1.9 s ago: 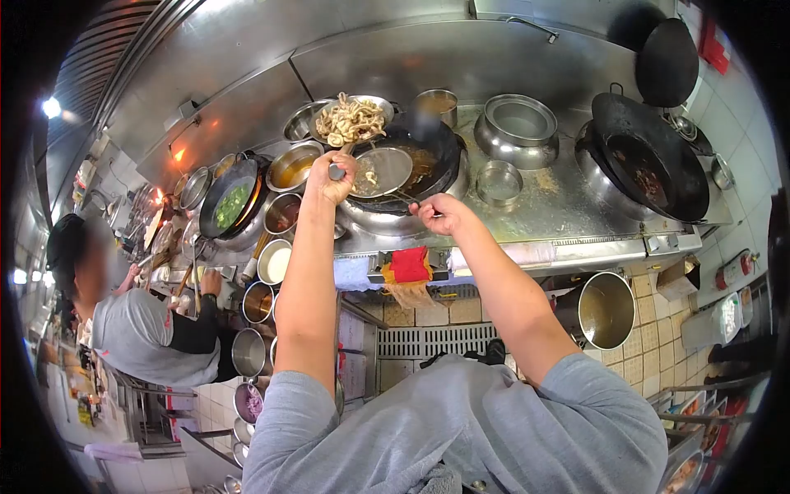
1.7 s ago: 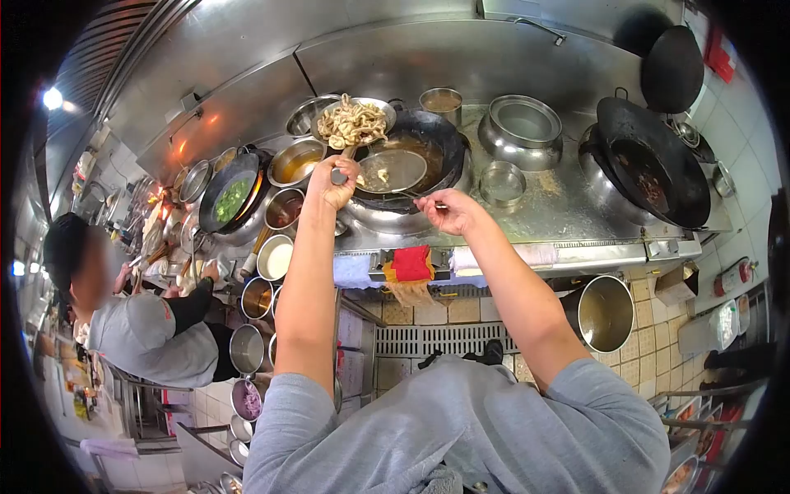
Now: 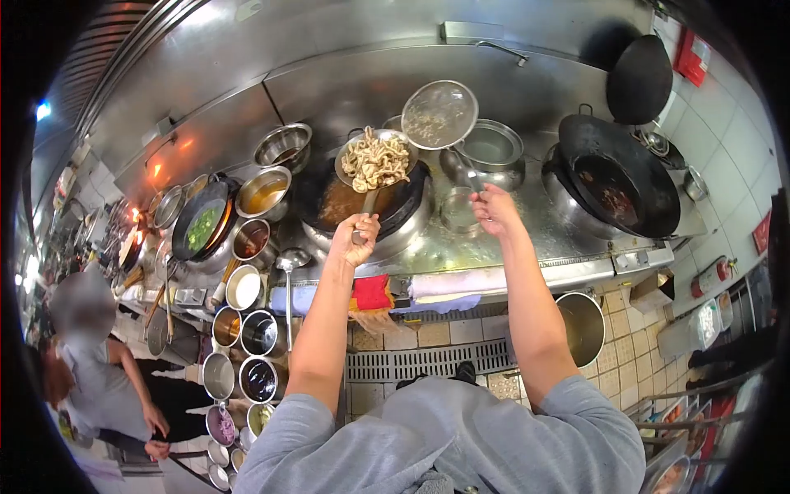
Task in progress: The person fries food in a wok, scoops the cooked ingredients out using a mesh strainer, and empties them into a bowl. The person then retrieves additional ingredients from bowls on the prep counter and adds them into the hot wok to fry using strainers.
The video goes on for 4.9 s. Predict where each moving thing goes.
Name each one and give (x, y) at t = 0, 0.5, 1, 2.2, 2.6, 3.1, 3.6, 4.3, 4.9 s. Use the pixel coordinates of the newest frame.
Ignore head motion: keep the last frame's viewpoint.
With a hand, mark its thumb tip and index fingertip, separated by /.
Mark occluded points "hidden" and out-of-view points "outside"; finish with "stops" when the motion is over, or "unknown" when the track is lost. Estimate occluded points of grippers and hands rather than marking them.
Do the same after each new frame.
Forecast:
perforated steel skimmer: (377, 163) (469, 189) (461, 216) (612, 378) outside outside (616, 438) (466, 215) (461, 186)
fine mesh strainer: (439, 115) (558, 149) (530, 154) (656, 482) hidden hidden outside (486, 180) (466, 205)
pile of fried golden strips: (375, 159) (484, 181) (470, 208) (622, 430) outside outside outside outside hidden
left hand: (364, 215)/(376, 215) (474, 235)/(480, 236) (469, 264)/(471, 265) (542, 436)/(541, 445) outside outside (565, 468)/(564, 473) (469, 264)/(464, 266) (420, 342)/(421, 345)
right hand: (479, 197)/(479, 185) (587, 235)/(588, 226) (560, 226)/(561, 215) outside outside outside outside (521, 288)/(526, 273) (497, 300)/(494, 286)

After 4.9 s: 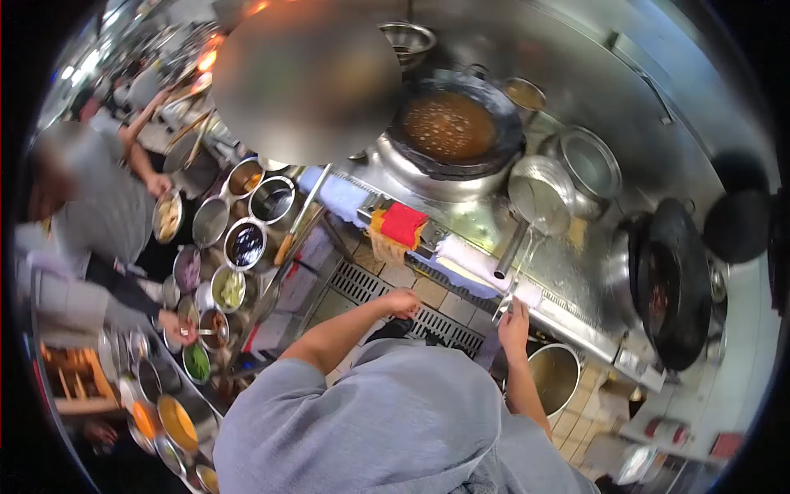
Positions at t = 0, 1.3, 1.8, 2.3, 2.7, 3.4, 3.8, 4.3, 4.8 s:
long steel ladle with wooden grip: (309, 201) (311, 167) (328, 122) (377, 26) (402, 33) (386, 35) (416, 23) (443, 110) (364, 63)
left hand: (417, 299)/(415, 303) (307, 232)/(304, 232) (324, 189)/(321, 186) (330, 99)/(345, 96) (300, 299)/(305, 302) (287, 300)/(290, 302) (284, 327)/(287, 327) (272, 327)/(277, 327) (267, 337)/(272, 335)
right hand: (511, 312)/(517, 297) (415, 285)/(429, 273) (326, 246)/(324, 237) (380, 73)/(381, 68) (399, 40)/(399, 40) (394, 23)/(397, 24) (417, 8)/(417, 10) (437, 117)/(438, 121) (345, 94)/(346, 93)

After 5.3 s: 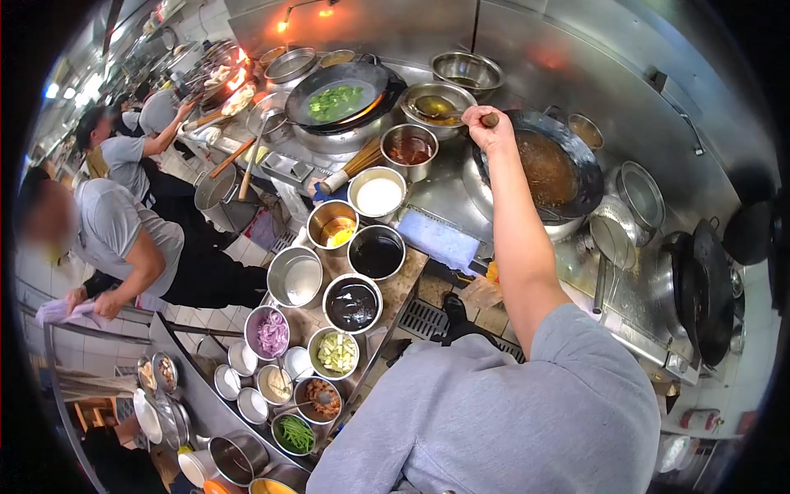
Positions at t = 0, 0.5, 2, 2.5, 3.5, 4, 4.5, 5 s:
long steel ladle with wooden grip: (454, 114) (537, 120) (416, 225) stops
small steel bowl (pale chunks): hidden hidden outside outside outside outside (469, 477) (531, 375)
pale vegetable chunks: hidden hidden outside outside outside outside (476, 480) (536, 375)
left hand: (367, 404)/(369, 400) (373, 398)/(376, 394) (459, 482)/(464, 481) outside outside outside outside (543, 406)/(540, 404)
right hand: (484, 109)/(486, 110) (581, 144)/(581, 146) (417, 308)/(411, 302) (501, 311)/(504, 310) (459, 388)/(456, 387) (499, 436)/(496, 433) (588, 403)/(585, 406) (609, 339)/(615, 333)

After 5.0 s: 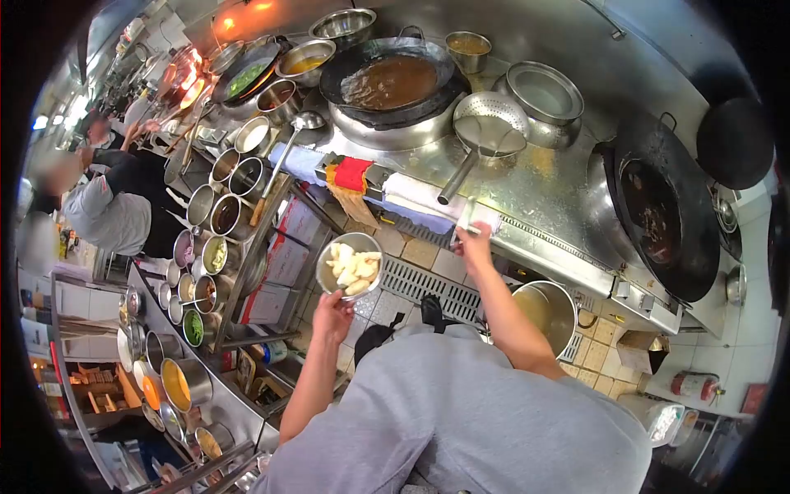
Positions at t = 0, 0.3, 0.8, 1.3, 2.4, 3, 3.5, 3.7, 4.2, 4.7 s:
fine mesh strainer: (490, 135) (498, 120) (380, 67) (387, 78) (405, 59) (371, 41) (396, 30) (399, 17) (416, 80) (423, 52)
small steel bowl (pale chunks): (351, 267) (378, 236) (340, 57) (315, 49) (278, 441) (262, 489) (262, 489) hidden hidden hidden
pale vegetable chunks: (353, 267) (381, 238) (352, 61) (369, 77) hidden (385, 83) stops
small steel bowl (pork belly): outside outside outside outside outside outside outside (334, 439) (300, 283) (313, 243)
pork belly slices: outside outside outside outside outside outside outside (336, 438) (302, 286) (318, 247)
left hand: (339, 293)/(338, 292) (358, 253)/(360, 250) (332, 74)/(328, 74) (315, 68)/(308, 72) (293, 469)/(293, 468) outside outside (342, 457)/(340, 452) (286, 311)/(285, 311) (293, 261)/(294, 265)
right hand: (463, 234)/(475, 228) (523, 204)/(527, 181) (434, 140)/(427, 135) (411, 126)/(413, 123) (430, 126)/(426, 127) (407, 123)/(400, 124) (429, 112)/(431, 101) (445, 98)/(439, 91) (485, 101)/(480, 94) (432, 101)/(434, 97)

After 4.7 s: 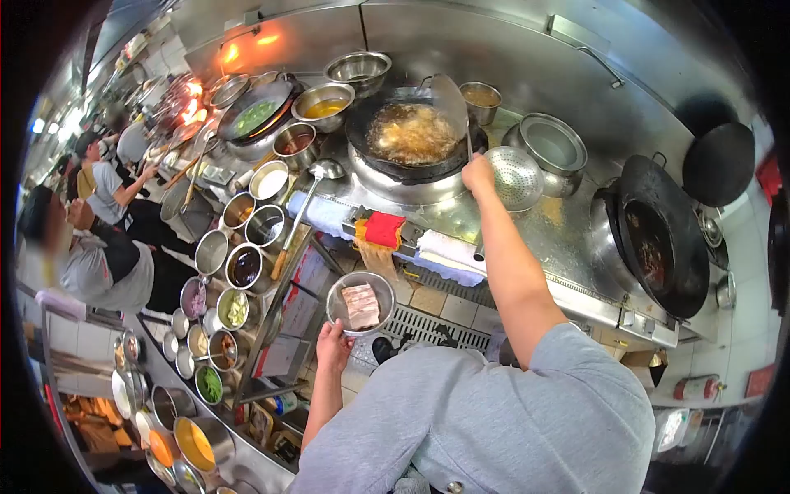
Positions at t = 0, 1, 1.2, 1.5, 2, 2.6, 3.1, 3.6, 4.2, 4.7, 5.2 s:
fine mesh strainer: (449, 106) (580, 192) (584, 209) (575, 189) (479, 120) (465, 108) (426, 117) (436, 121) (433, 138) (449, 99) (420, 97)
small steel bowl (pork belly): (360, 304) (552, 167) (549, 178) (518, 175) (352, 309) (296, 346) (299, 351) (327, 372) (325, 384) (316, 396) (333, 430)
pork belly slices: (360, 306) (548, 180) (569, 200) (557, 176) (455, 117) (418, 139) (418, 139) hidden hidden hidden hidden
left hand: (339, 322)/(341, 327) (552, 179)/(546, 171) (545, 188)/(538, 182) (506, 184)/(498, 187) (342, 330)/(342, 335) (290, 364)/(290, 371) (291, 372)/(293, 380) (319, 393)/(320, 398) (321, 408)/(323, 413) (314, 420)/(316, 424) (334, 453)/(337, 455)
right hand: (475, 164)/(475, 159) (581, 296)/(578, 287) (587, 297)/(586, 292) (593, 279)/(592, 273) (494, 174)/(494, 172) (468, 169)/(465, 164) (485, 172)/(482, 167) (520, 162)/(509, 151) (532, 154)/(520, 148) (488, 152)/(487, 150) (452, 145)/(454, 146)

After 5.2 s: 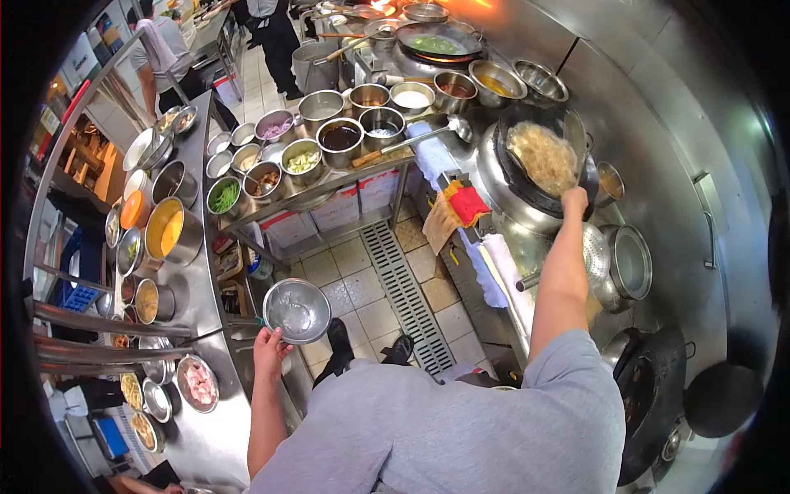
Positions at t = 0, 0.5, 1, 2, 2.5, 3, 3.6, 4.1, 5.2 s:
fine mesh strainer: (574, 140) (555, 147) (551, 161) stops
small steel bowl (pork belly): (296, 311) (311, 304) (317, 301) (136, 363) hidden hidden hidden hidden hidden
left hand: (279, 330)/(279, 334) (289, 321)/(288, 327) (294, 321)/(292, 316) (298, 321)/(301, 324) (322, 271)/(316, 268) (345, 214)/(345, 217) (323, 256)/(323, 254) (343, 272)/(343, 272) (337, 264)/(335, 264)
right hand: (573, 190)/(572, 193) (567, 208)/(570, 207) (450, 291)/(443, 294) (438, 332)/(437, 332) (459, 362)/(458, 362) (380, 310)/(382, 307) (358, 420)/(355, 421) (374, 369)/(373, 368) (375, 382)/(374, 380)

